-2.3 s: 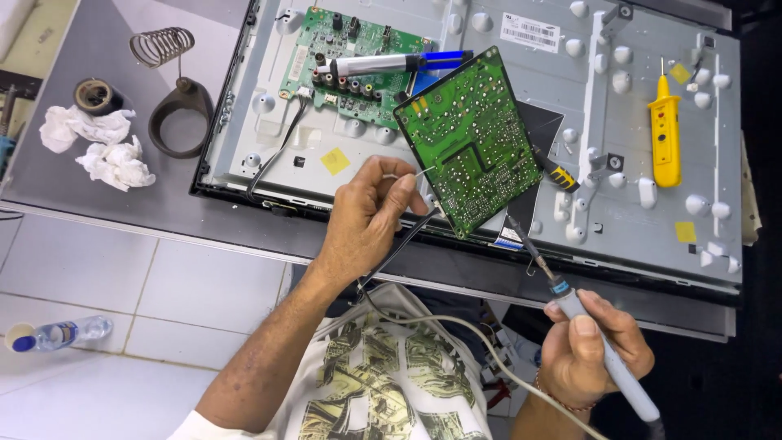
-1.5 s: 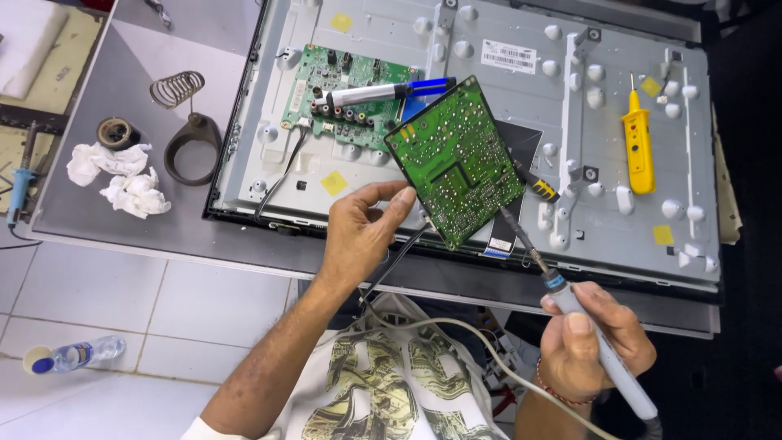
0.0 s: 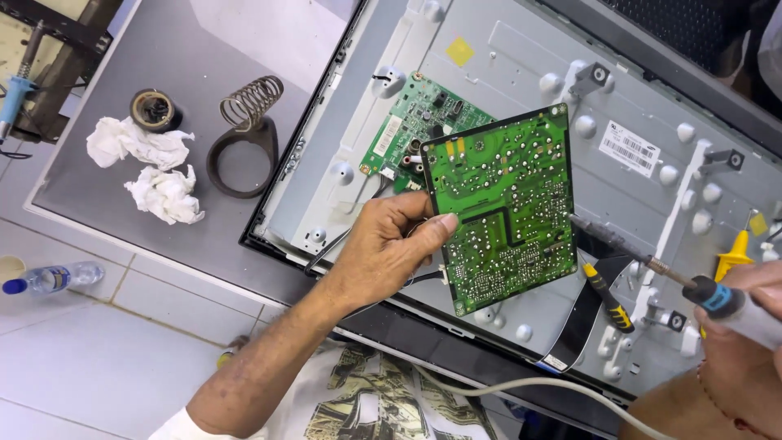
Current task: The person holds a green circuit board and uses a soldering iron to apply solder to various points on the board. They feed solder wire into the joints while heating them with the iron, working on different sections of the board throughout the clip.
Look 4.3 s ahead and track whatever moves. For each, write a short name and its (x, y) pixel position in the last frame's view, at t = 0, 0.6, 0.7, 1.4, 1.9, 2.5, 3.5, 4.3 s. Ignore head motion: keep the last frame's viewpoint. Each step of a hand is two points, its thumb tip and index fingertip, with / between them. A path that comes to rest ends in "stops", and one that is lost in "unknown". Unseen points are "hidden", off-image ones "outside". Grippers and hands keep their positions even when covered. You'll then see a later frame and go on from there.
green circuit board with black edges: (501, 208) (491, 197) stops
gray soldering iron with blue collar: (727, 303) (624, 279) (625, 286) (634, 259) (627, 248) (625, 248) (637, 301) (592, 325)
thin solder wire: (413, 227) (410, 211) (410, 208) hidden hidden (369, 213) (443, 220) (441, 232)
left hand: (452, 223)/(434, 248) (447, 200)/(438, 226) (447, 196)/(436, 224) (446, 184)/(413, 218) (452, 196)/(442, 220) (379, 212)/(399, 196) (438, 220)/(437, 234) (426, 236)/(427, 244)
right hand: outside/(721, 303) (663, 294)/(637, 258) (662, 306)/(634, 267) (671, 275)/(657, 248) (654, 261)/(643, 239) (649, 265)/(640, 227) (652, 311)/(653, 285) (627, 357)/(603, 305)

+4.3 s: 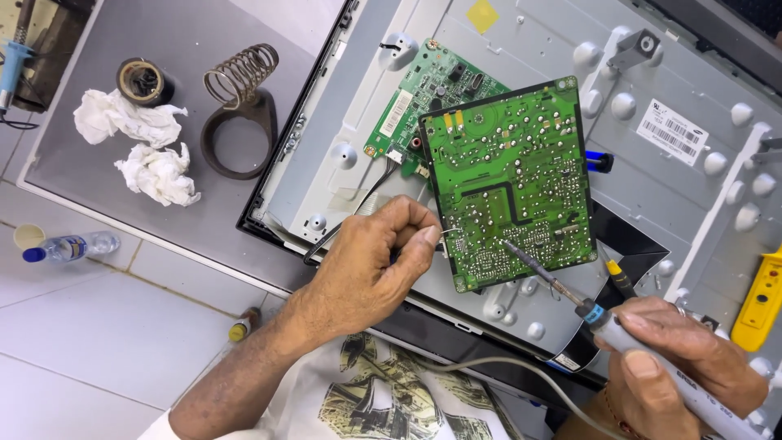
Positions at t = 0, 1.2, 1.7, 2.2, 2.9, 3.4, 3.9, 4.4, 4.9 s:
gray soldering iron with blue collar: (612, 332) (597, 311) (596, 314) (595, 314) (590, 312) (589, 312) (596, 305) (588, 312) (575, 322)
thin solder wire: (450, 231) (447, 198) (461, 223) stops
left hand: (433, 236)/(434, 243) (434, 211)/(420, 205) (448, 233)/(431, 231) (451, 234)/(438, 232) stops
right hand: (648, 370)/(626, 313) (624, 341)/(614, 290) (610, 321)/(615, 296) (604, 320)/(612, 294) (601, 321)/(607, 294) (598, 321)/(609, 296) (612, 319)/(621, 290) (601, 324)/(611, 297) (578, 334)/(588, 309)

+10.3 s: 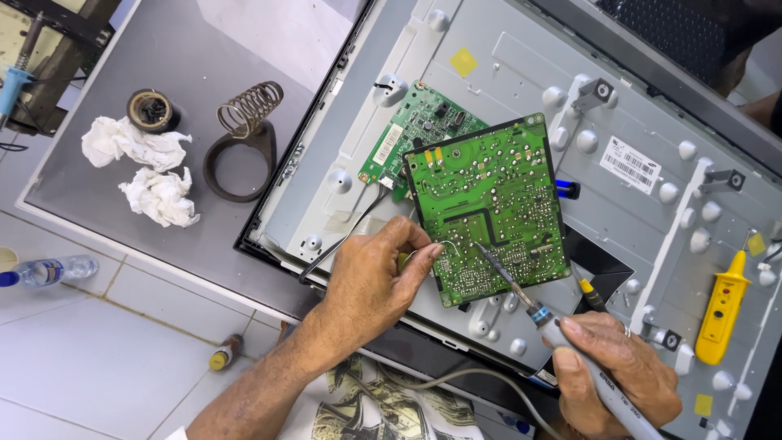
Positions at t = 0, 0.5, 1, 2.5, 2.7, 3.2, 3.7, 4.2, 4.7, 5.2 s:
gray soldering iron with blue collar: (555, 334) (551, 335) (552, 346) (552, 354) (548, 351) (550, 352) (550, 351) (601, 365) (568, 355) (571, 363)
thin solder wire: (447, 242) (447, 241) (450, 244) (446, 262) (460, 261) (463, 260) (455, 267) (477, 302) (507, 383) (462, 268)
left hand: (438, 250)/(423, 256) (438, 250)/(424, 252) (443, 256)/(438, 245) (436, 269)/(430, 258) (449, 264)/(444, 260) (455, 261)/(448, 250) (449, 270)/(442, 263) (468, 306)/(463, 303) (535, 396)/(532, 393) (452, 279)/(447, 272)
right hand: (561, 343)/(570, 319) (555, 344)/(564, 320) (556, 356)/(567, 332) (559, 365)/(566, 341) (552, 361)/(563, 336) (558, 363)/(565, 337) (555, 360)/(564, 336) (614, 404)/(633, 360) (553, 387)/(582, 361) (581, 375)/(589, 358)

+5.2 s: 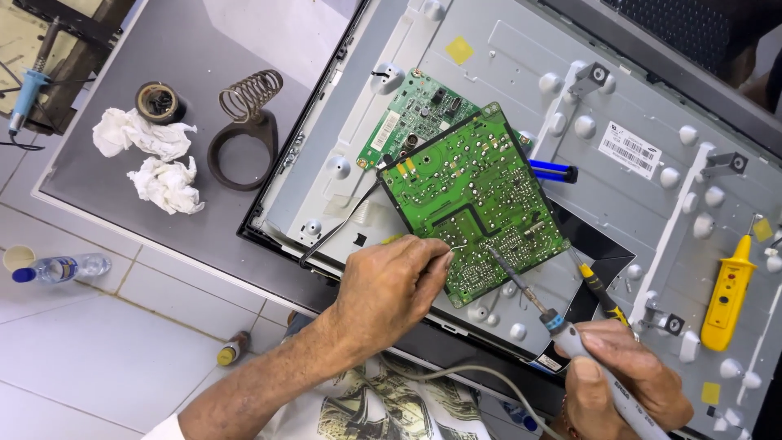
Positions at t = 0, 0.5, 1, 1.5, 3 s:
gray soldering iron with blue collar: (568, 341) (549, 328) stops
right hand: (578, 352)/(587, 336) (558, 340)/(570, 323) stops

